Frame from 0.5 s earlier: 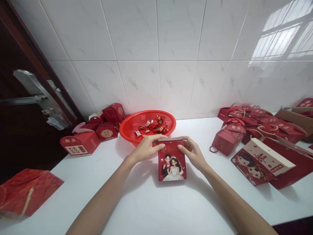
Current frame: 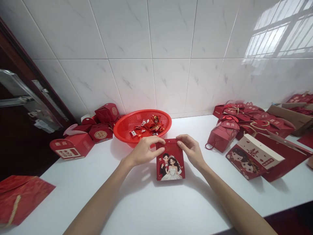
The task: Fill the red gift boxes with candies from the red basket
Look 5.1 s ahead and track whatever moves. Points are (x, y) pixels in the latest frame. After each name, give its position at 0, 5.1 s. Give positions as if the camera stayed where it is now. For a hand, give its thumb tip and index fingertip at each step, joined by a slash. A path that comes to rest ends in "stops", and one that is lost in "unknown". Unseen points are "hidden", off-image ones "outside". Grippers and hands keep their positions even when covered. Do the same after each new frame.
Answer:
red gift box with cream label and white interior: (73, 146) (138, 183)
left hand: (163, 146)/(165, 145) (127, 171)/(140, 170)

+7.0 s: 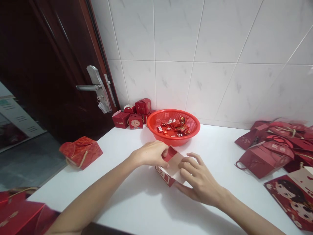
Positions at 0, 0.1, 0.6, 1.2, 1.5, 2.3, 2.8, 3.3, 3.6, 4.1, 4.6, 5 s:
red gift box with cream label and white interior: (170, 167) (170, 167) (171, 164) (171, 165) (172, 163) (171, 156) stops
handful of red and white wrapped candies: hidden hidden hidden hidden hidden hidden hidden hidden hidden hidden (178, 123) (185, 114)
left hand: (166, 168)/(163, 159) (165, 165)/(164, 159) (163, 146)/(171, 143) (164, 160)/(167, 144) (167, 154)/(169, 143) (179, 133)/(182, 132) (176, 128)/(177, 128) (172, 122)/(177, 124) (173, 126)/(179, 128) (173, 133)/(178, 129) (177, 124)/(179, 124) (185, 114)/(185, 112)
right hand: (178, 179)/(182, 181) (178, 178)/(183, 181) (175, 175)/(176, 156) (174, 177)/(175, 154) (175, 170)/(176, 150) (193, 110)/(193, 115) (185, 116)/(185, 118) (186, 116)/(185, 117) (186, 116)/(185, 117) (185, 118)/(184, 118) (185, 117)/(185, 117) (183, 116)/(186, 115)

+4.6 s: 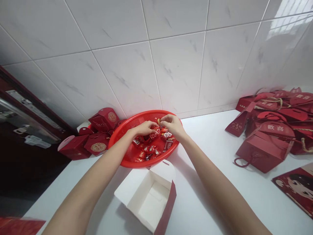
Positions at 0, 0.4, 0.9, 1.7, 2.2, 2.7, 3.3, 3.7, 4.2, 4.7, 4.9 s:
handful of red and white wrapped candies: (156, 129) (160, 119) (162, 118) (165, 119) (167, 116) (168, 117) (167, 118) stops
left hand: (156, 132)/(159, 130) (159, 120)/(160, 116) (156, 119)/(157, 118) (164, 136)/(166, 136) (166, 120)/(165, 122) (158, 123)/(162, 123) (164, 152)/(172, 145) (158, 129)/(163, 130) (158, 132)/(161, 130) (151, 156)/(158, 146) (154, 147)/(156, 144)
right hand: (161, 123)/(161, 121) (157, 123)/(161, 120) (159, 121)/(163, 119) (162, 120)/(164, 118) (164, 115)/(165, 117) (165, 113)/(166, 116) (164, 113)/(165, 112) (164, 113)/(164, 113) stops

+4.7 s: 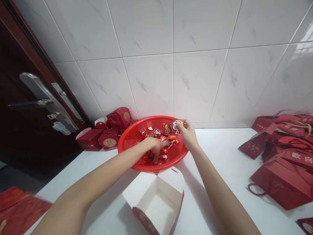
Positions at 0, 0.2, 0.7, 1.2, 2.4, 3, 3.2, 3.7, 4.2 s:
left hand: (158, 161)/(166, 151) (162, 151)/(164, 149) (169, 137)/(168, 137) (168, 123)/(169, 119) (165, 134)/(168, 136) (169, 140)/(172, 142) (169, 141)/(173, 143) (171, 142)/(173, 146) (173, 149)/(171, 145)

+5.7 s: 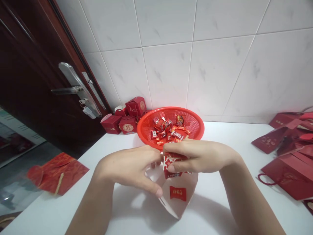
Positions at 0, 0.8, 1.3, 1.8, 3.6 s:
red gift box with cream label and white interior: (175, 189) (172, 191) (173, 191) (177, 182) (180, 186)
handful of red and white wrapped candies: (174, 165) (173, 178) (177, 190) (177, 190) hidden
left hand: (163, 195)/(159, 174) (158, 208)/(166, 179) (159, 208)/(163, 173) (162, 183)/(169, 159) (174, 207)/(165, 188)
right hand: (170, 168)/(174, 168) (170, 176)/(165, 184) (174, 170)/(167, 175) (191, 175)/(186, 170) (191, 185)/(184, 184)

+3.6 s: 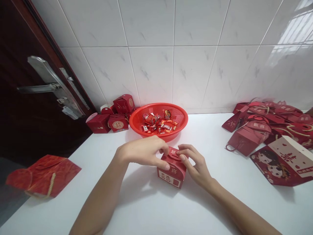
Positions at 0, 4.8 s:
left hand: (171, 168)/(163, 160) (130, 99)/(126, 99)

